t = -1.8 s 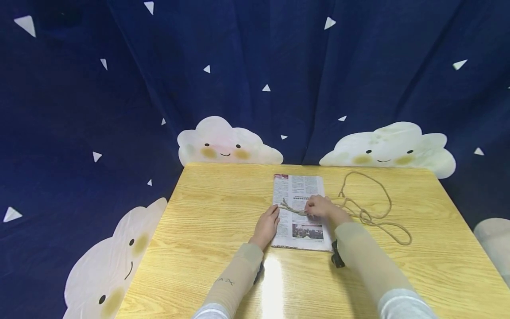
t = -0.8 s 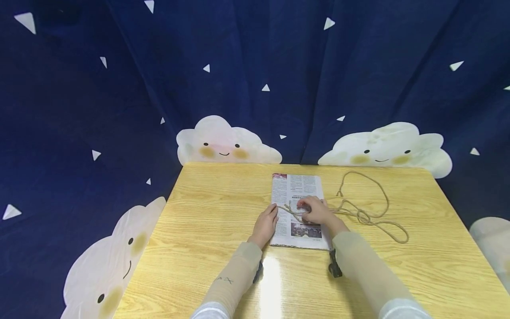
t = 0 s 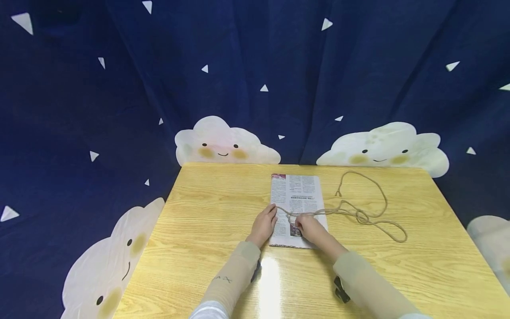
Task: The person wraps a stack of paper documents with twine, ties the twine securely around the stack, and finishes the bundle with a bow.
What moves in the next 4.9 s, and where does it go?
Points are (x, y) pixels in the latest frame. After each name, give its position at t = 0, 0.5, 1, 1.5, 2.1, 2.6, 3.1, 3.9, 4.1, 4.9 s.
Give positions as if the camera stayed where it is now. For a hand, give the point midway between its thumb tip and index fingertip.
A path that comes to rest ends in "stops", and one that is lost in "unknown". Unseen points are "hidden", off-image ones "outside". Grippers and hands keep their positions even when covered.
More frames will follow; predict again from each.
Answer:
length of brown twine: (346, 212) (344, 214) (342, 216) (337, 217) (334, 217) (324, 215) (315, 213) (309, 211) stops
left hand: (279, 212) (279, 212) (279, 211) (303, 230) (299, 232) (274, 223) (250, 215) (238, 209) (257, 204) (273, 208)
right hand: (300, 228) (293, 243) (319, 212) (343, 206) (343, 211) (348, 207) (352, 209) (352, 212) (344, 210) (336, 216)

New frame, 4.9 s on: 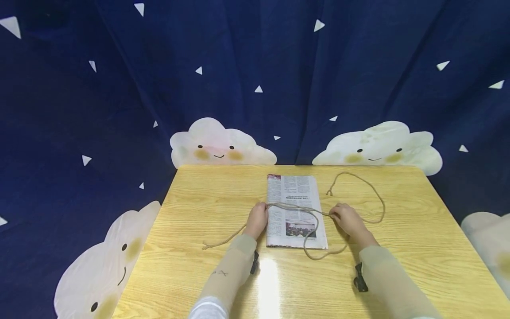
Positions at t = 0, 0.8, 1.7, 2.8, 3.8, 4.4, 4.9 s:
left hand: (270, 209) (238, 204) (248, 204) (269, 210) (270, 209) (261, 207) (249, 206)
right hand: (333, 215) (337, 215) (334, 217) (323, 233) (334, 216) (340, 214) (341, 213)

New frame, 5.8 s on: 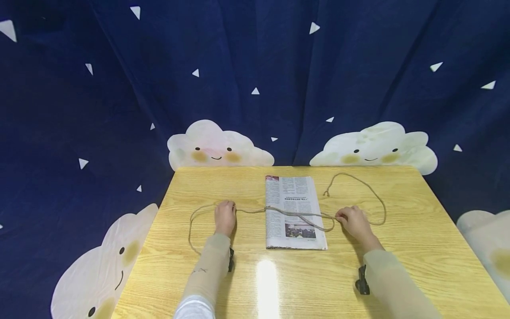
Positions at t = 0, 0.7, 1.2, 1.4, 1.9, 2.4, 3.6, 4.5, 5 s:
left hand: (239, 207) (265, 211) (254, 210) (249, 210) (238, 211) (234, 212) (280, 223) (288, 237) (277, 229)
right hand: (338, 217) (328, 220) (332, 211) (333, 210) (336, 213) (337, 215) (320, 200) (314, 203) (315, 211)

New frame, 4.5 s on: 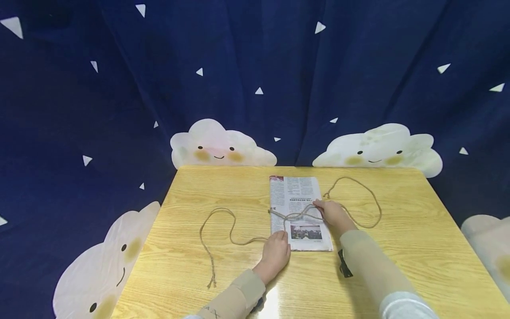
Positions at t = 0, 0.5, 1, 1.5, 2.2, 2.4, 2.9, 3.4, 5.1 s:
stack of folded newspapers: (299, 213) (294, 214) (290, 214) (289, 216) (288, 216) (288, 216) (289, 216) (290, 219) (295, 218)
length of brown twine: (295, 216) (291, 214) (283, 216) (279, 216) (282, 210) (285, 210) (287, 210) (287, 213) (294, 212)
left hand: (289, 238) (279, 229) (267, 219) (264, 213) (261, 214) (262, 215) (258, 217) (252, 224) (260, 209)
right hand: (317, 204) (317, 212) (313, 229) (304, 240) (317, 220) (326, 212) (331, 211) (332, 213) unknown

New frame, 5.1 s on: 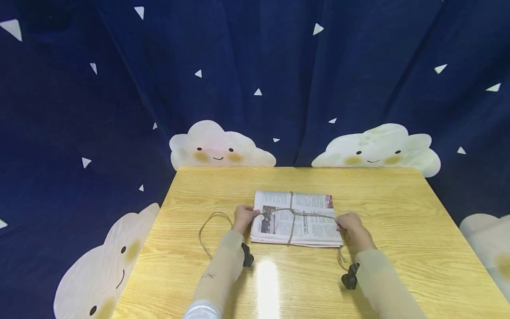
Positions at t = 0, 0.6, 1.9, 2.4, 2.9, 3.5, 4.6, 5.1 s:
length of brown twine: (293, 213) (293, 215) (287, 210) (283, 217) stops
left hand: (260, 210) (258, 213) (250, 201) (251, 210) (253, 215) stops

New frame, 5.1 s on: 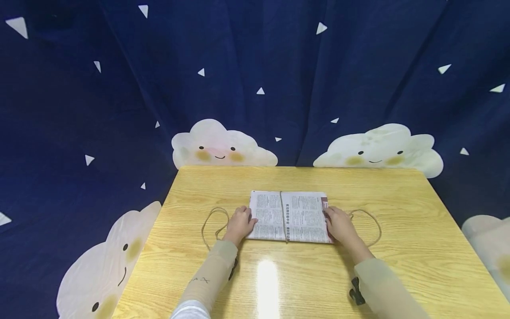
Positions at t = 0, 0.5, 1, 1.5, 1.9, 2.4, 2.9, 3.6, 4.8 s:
left hand: (256, 216) (254, 219) (254, 219) (246, 219) (241, 221) (237, 218) (244, 204) (284, 200) (253, 211)
right hand: (328, 214) (340, 223) (332, 217) (324, 227) stops

